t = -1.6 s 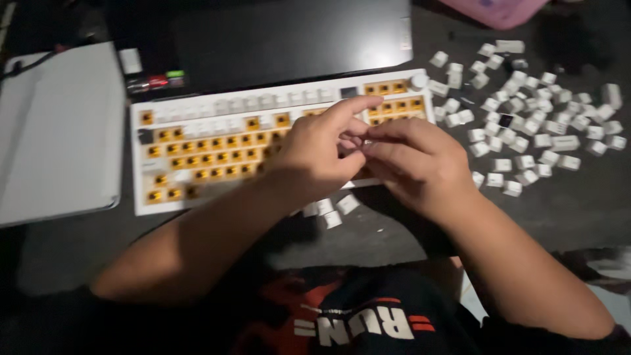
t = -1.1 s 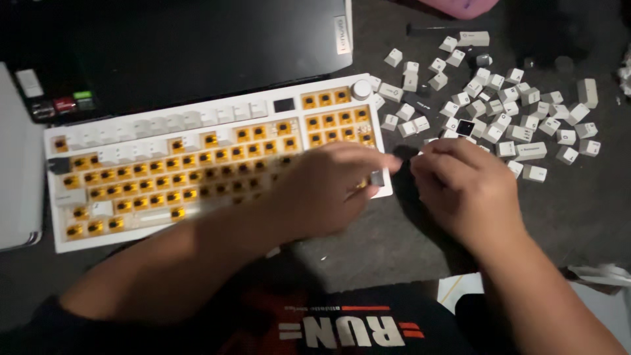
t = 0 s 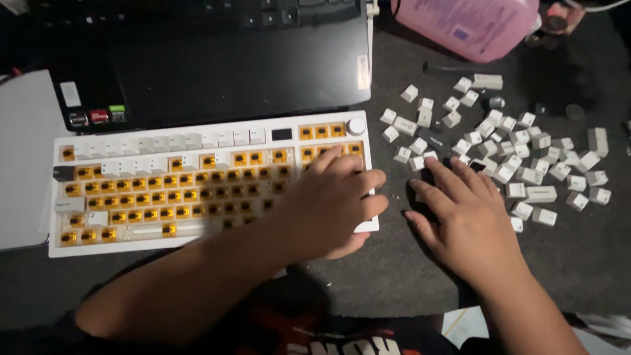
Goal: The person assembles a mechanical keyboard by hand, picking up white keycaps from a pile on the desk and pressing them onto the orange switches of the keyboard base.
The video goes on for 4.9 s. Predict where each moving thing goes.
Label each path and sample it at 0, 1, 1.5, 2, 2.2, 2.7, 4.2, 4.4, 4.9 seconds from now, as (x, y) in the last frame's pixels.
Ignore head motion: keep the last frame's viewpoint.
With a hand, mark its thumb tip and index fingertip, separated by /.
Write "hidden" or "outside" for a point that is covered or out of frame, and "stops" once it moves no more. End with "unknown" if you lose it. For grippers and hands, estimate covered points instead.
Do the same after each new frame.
black Enter keycap: (432, 137) (432, 137) (439, 135) (337, 137) (292, 148) (276, 182) (294, 180) stops
left hand: (364, 239)/(383, 206) (364, 237)/(376, 210) (359, 239)/(380, 209) (325, 159)/(333, 124) (305, 166)/(311, 119) (275, 191)/(283, 167) (287, 179)/(284, 179) (279, 177)/(285, 179) (286, 190)/(285, 179)
right hand: (411, 217)/(416, 184) (411, 217)/(416, 185) (446, 152)/(439, 123) (375, 146)/(376, 111) (304, 150)/(305, 117) (294, 183)/(290, 169) (312, 183)/(301, 175) (307, 185)/(297, 178) (302, 201)/(300, 179)

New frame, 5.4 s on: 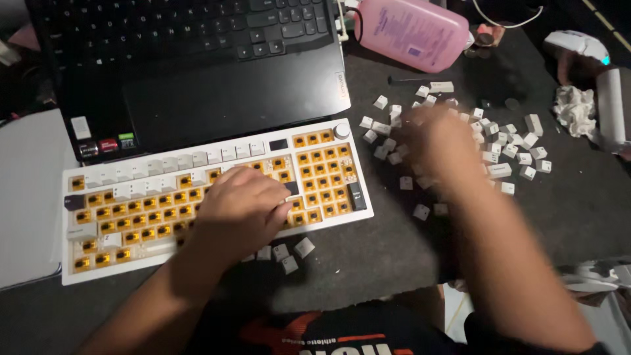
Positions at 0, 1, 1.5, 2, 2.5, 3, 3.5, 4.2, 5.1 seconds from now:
small white keycap: hidden (279, 166) (111, 174) (107, 190) (99, 193) hidden hidden hidden hidden
left hand: (286, 199)/(284, 193) (244, 206)/(243, 172) (113, 173)/(105, 154) (95, 191)/(89, 178) (97, 199)/(92, 184) (89, 205)/(95, 182) (82, 207)/(89, 181) (103, 163)/(100, 143) (121, 157)/(127, 137)
right hand: (409, 140)/(402, 132) (296, 173)/(282, 157) (115, 197)/(98, 182) (131, 196)/(122, 187) (116, 195)/(107, 192) (124, 192)/(116, 195) (122, 215)/(131, 187) (307, 178)/(303, 159) (383, 181)/(380, 173)

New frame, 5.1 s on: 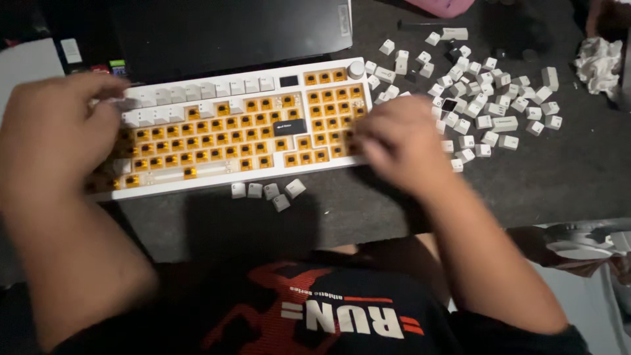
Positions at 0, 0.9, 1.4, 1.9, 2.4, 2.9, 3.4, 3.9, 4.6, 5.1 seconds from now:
wide white Backspace keycap: (505, 124) (505, 124) (505, 124) (505, 124) (505, 124) (505, 124) (483, 123) (429, 133) (340, 151) (323, 130)
left hand: (98, 103)/(104, 84) (286, 134)/(295, 127) (295, 142)/(308, 135) (297, 151)/(312, 137) (301, 153)/(315, 137) (296, 152)/(310, 136) (298, 146)/(309, 130) (330, 151)/(343, 114) (327, 165)/(345, 137) (311, 138)/(324, 118)
right hand: (369, 137)/(366, 129) (443, 110)/(447, 108) (513, 104)/(512, 99) (507, 128)/(499, 119) (604, 139)/(607, 140) (622, 134)/(623, 138) (481, 135)/(486, 129) (445, 144)/(445, 133) (338, 173)/(341, 163) (475, 129)/(476, 112)

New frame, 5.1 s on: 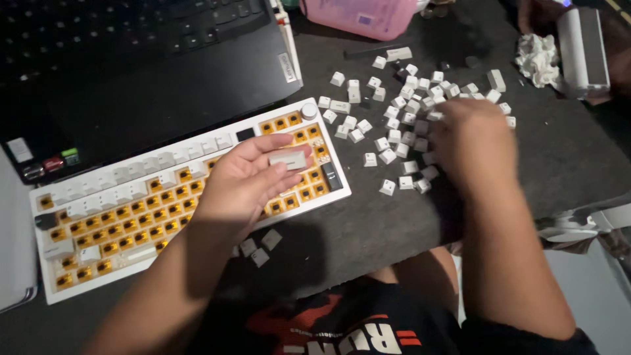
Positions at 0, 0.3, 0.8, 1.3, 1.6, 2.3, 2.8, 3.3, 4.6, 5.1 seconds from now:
wide white Backspace keycap: (288, 160) (279, 153) (198, 150) (241, 166) (245, 158) hidden hidden (224, 174) stops
medium white keycap: hidden hidden hidden hidden (432, 80) (290, 130) (288, 135) (248, 158) (37, 244) (33, 246)
left hand: (281, 164)/(291, 142) (285, 160)/(296, 139) (215, 151)/(212, 136) (250, 163)/(252, 151) (233, 164)/(241, 160) (225, 151)/(236, 144) (225, 150)/(234, 150) (205, 135)/(206, 116) (48, 246)/(38, 230) (28, 249)/(30, 239)
right hand: (439, 131)/(437, 115) (443, 121)/(443, 116) (440, 111)/(441, 94) (446, 105)/(449, 90) (437, 95)/(437, 82) (306, 131)/(295, 102) (304, 132)/(294, 108) (266, 134)/(266, 126) (153, 230)/(145, 227) (152, 232)/(144, 228)

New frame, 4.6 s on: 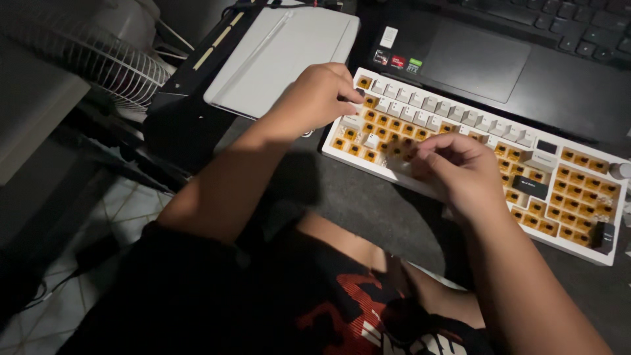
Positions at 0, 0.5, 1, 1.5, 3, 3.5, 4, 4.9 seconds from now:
medium white keycap: (355, 106) (354, 106) hidden hidden (289, 118) (299, 100) (335, 115) (354, 93)
left hand: (356, 112)/(361, 98) (351, 105)/(354, 100) (351, 106)/(354, 107) (360, 106)/(361, 89) (312, 60)/(328, 49) (303, 120)/(313, 97) (333, 127)/(344, 111) (353, 99)/(357, 82)
right hand: (427, 155)/(423, 150) (430, 157)/(426, 150) (429, 157)/(427, 151) (428, 158)/(426, 153) (432, 160)/(431, 154) (432, 163)/(431, 159) (415, 163)/(419, 149) (361, 99)/(361, 87)

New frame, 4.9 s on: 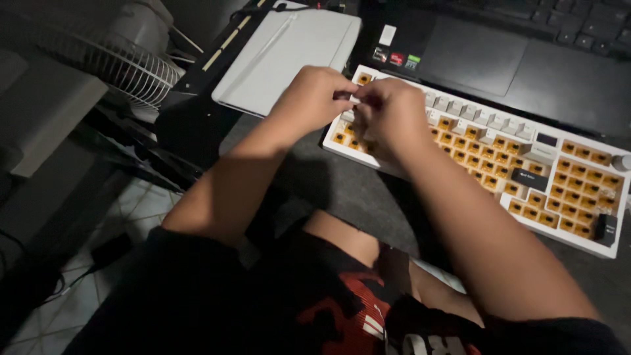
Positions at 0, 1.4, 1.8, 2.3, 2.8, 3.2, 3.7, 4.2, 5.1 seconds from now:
left hand: (353, 105)/(357, 88) (351, 105)/(358, 93) (355, 106)/(362, 94) (353, 117)/(362, 101) (350, 113)/(354, 109) (358, 113)/(363, 106) (359, 93)/(364, 81) (357, 105)/(362, 91) (360, 110)/(362, 105)
right hand: (361, 105)/(361, 93) (374, 114)/(369, 104) (374, 117)/(368, 96) (358, 117)/(371, 97) (363, 125)/(369, 91) (365, 116)/(376, 83) (371, 106)/(378, 84) (369, 111)/(366, 95) (374, 115)/(366, 110)

